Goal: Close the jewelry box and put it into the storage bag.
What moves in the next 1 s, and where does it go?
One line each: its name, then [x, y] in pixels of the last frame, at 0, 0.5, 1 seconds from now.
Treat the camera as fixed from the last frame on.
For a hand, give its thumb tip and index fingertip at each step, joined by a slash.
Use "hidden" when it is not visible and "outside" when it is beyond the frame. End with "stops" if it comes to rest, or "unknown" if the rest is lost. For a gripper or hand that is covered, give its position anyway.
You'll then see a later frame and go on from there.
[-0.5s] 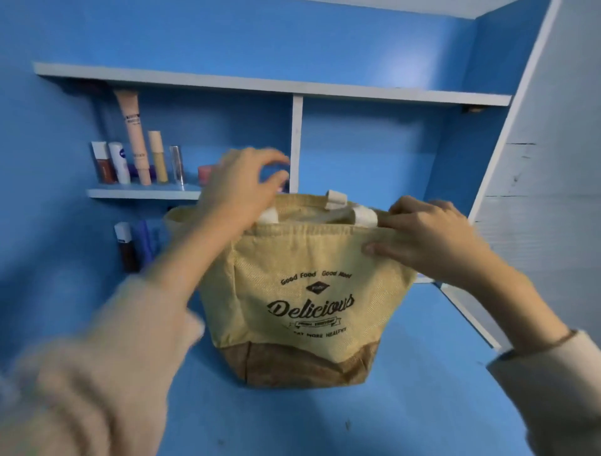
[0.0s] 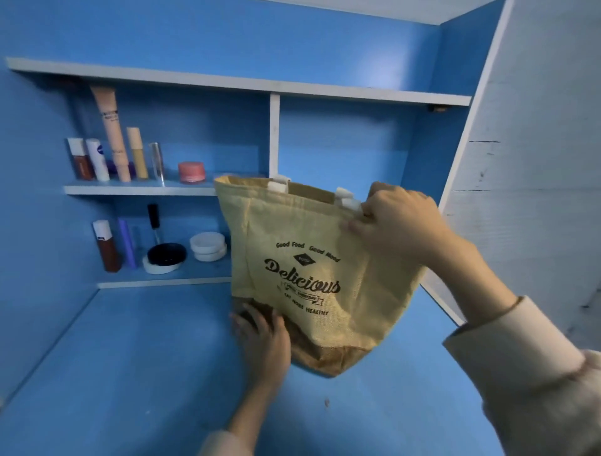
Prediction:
tan canvas storage bag: [315, 275] [426, 291] [435, 289]
left hand: [271, 326]/[276, 330] [382, 318]/[372, 298] [383, 309]/[374, 288]
right hand: [340, 216]/[369, 223] [465, 223]/[473, 220] [432, 203]/[454, 177]

